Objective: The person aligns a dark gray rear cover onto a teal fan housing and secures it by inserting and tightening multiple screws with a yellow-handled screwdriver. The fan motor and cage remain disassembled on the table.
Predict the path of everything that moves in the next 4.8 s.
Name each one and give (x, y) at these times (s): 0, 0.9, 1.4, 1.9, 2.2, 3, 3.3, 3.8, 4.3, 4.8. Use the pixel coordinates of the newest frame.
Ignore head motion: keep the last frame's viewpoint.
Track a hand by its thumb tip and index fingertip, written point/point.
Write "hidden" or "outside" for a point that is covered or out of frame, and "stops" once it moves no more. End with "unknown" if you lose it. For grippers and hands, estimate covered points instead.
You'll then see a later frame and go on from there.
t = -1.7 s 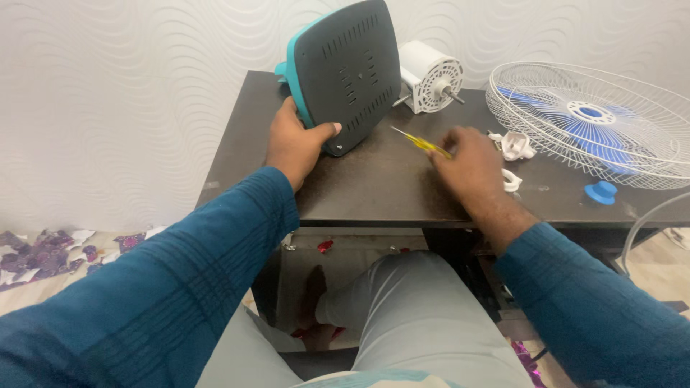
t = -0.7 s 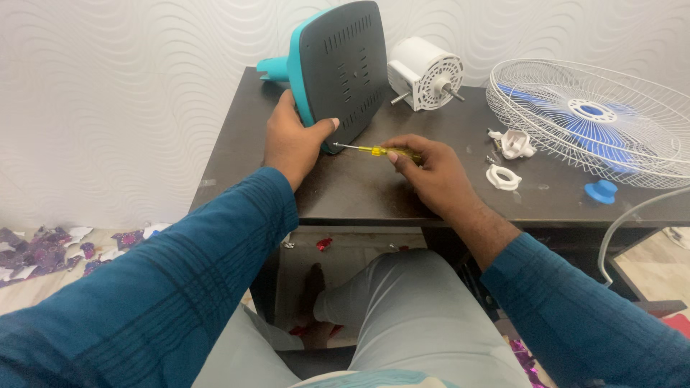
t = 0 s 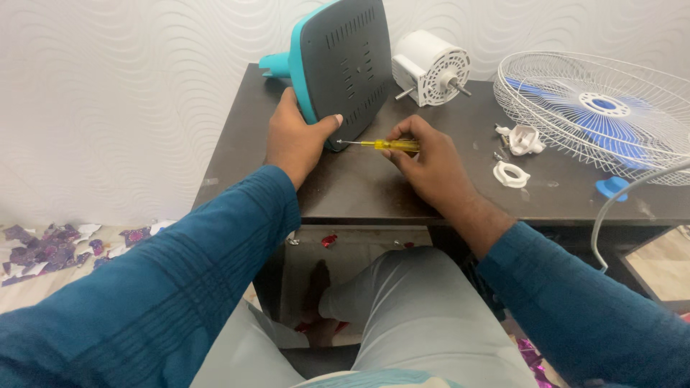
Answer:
right hand: (385, 149)/(396, 134) (389, 143)/(397, 155) (387, 147)/(396, 149) (387, 147)/(396, 145) (386, 152)/(397, 135) (386, 147)/(396, 143) (386, 152)/(395, 131) (384, 154)/(397, 137) (385, 146)/(391, 154) (383, 150)/(388, 138)

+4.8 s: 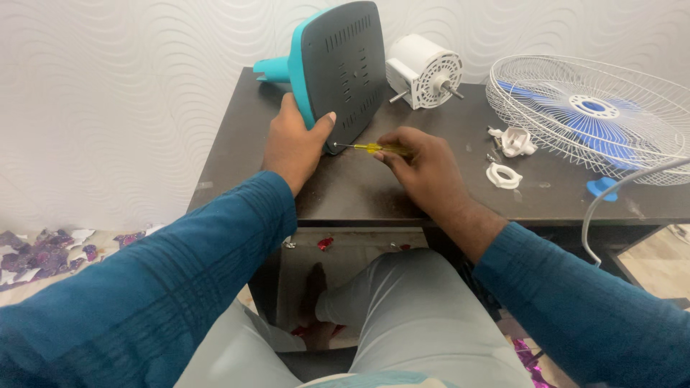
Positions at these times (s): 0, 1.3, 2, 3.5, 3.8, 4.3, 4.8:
teal fan base with dark gray cover: (337, 74) (336, 75) (337, 76) (337, 76) (340, 74) (341, 77) (325, 61)
yellow-handled screwdriver: (374, 148) (366, 147) (363, 148) (356, 150) (359, 152) (358, 153) (398, 122)
left hand: (331, 114)/(308, 111) (330, 114)/(306, 109) (329, 113)/(305, 111) (329, 113)/(303, 108) (335, 116)/(312, 109) (331, 117)/(310, 113) (295, 88)/(266, 78)
right hand: (378, 154)/(383, 142) (364, 148)/(373, 145) (364, 143)/(372, 162) (356, 151)/(371, 170) (360, 154)/(370, 167) (358, 157)/(366, 155) (399, 134)/(398, 137)

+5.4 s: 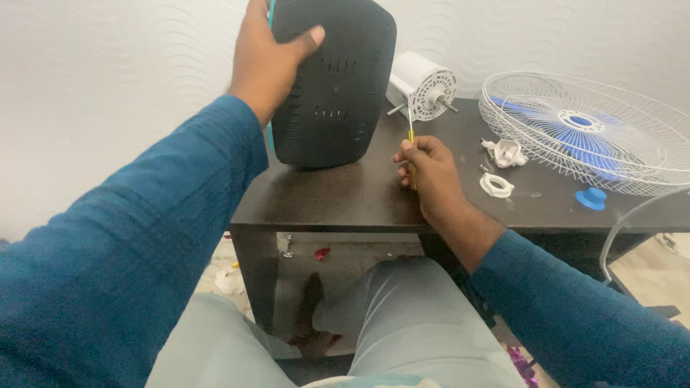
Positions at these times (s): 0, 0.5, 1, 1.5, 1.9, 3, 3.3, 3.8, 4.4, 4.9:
teal fan base with dark gray cover: (330, 81) (335, 88) (344, 99) (349, 91) (348, 86) stops
yellow-handled screwdriver: (412, 139) (417, 143) (417, 144) (406, 143) (419, 156) stops
small silver screw: hidden hidden (395, 40) (407, 38) (401, 24) (398, 21) (398, 23) hidden hidden (392, 21)
small silver screw: hidden hidden hidden hidden hidden hidden hidden (403, 138) (335, 155) (335, 155)
left hand: (317, 37)/(290, 7) (324, 64)/(294, 16) (335, 92)/(293, 46) (329, 127)/(295, 104) (335, 126)/(306, 112) (328, 131)/(313, 133) (329, 128)/(315, 129) (330, 127)/(320, 120) (330, 130)/(318, 119) (335, 133)/(320, 121)
right hand: (406, 143)/(406, 147) (410, 142)/(409, 144) (403, 145)/(403, 142) (399, 152)/(395, 140) (417, 159)/(416, 147) (492, 164)/(494, 161) (491, 163)/(498, 157) (409, 142)/(412, 139) (341, 157)/(344, 156) (339, 154)/(347, 153)

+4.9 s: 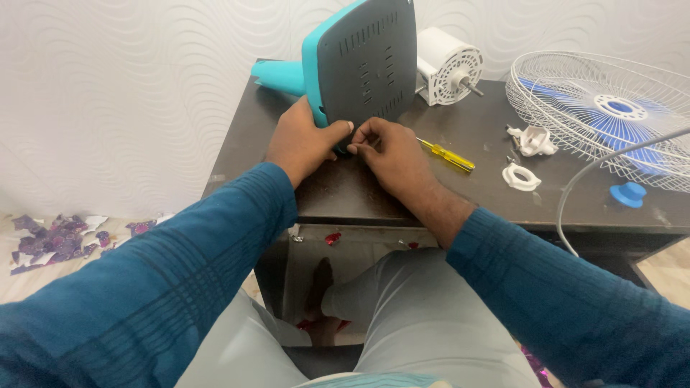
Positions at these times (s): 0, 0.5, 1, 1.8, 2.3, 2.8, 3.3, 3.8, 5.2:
teal fan base with dark gray cover: (361, 70) (358, 68) (349, 65) stops
yellow-handled screwdriver: (442, 153) (442, 153) (429, 140) (391, 149) stops
small silver screw: (410, 2) outside hidden hidden hidden hidden outside outside outside
right hand: (351, 147)/(360, 145) (386, 139)/(395, 129) (425, 143)/(437, 141) (385, 153)/(390, 143) (387, 156)/(390, 140) (391, 151)/(394, 139) (393, 154)/(395, 141) (389, 148)/(392, 146) (379, 150)/(392, 146)

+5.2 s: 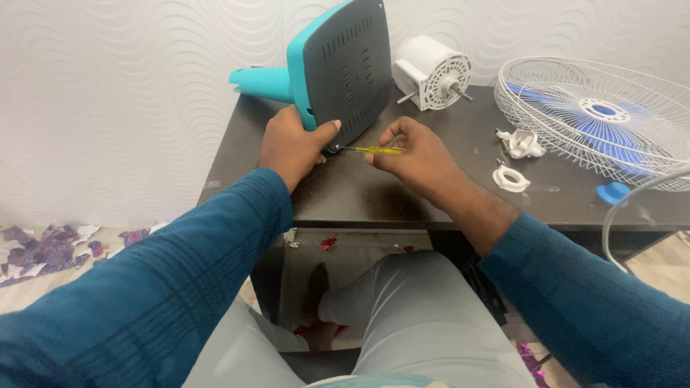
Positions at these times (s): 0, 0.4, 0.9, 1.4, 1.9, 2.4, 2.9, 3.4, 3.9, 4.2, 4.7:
yellow-handled screwdriver: (374, 150) (369, 155) (366, 149) (374, 153) (371, 152) (369, 160) (369, 158) (359, 155) (364, 157) (357, 159) (350, 157)
small silver screw: (381, 5) (382, 6) (381, 4) (381, 7) (382, 8) (380, 8) (382, 11) (387, 9) (387, 10) (393, 15) (395, 11)
right hand: (371, 153)/(384, 149) (374, 147)/(384, 165) (372, 149)/(385, 158) (373, 159)/(387, 153) (369, 159)/(383, 151) (367, 148)/(375, 166) (367, 163)/(378, 156) (368, 158)/(379, 164) (364, 161)/(372, 151) (355, 168)/(362, 158) (353, 159)/(363, 158)

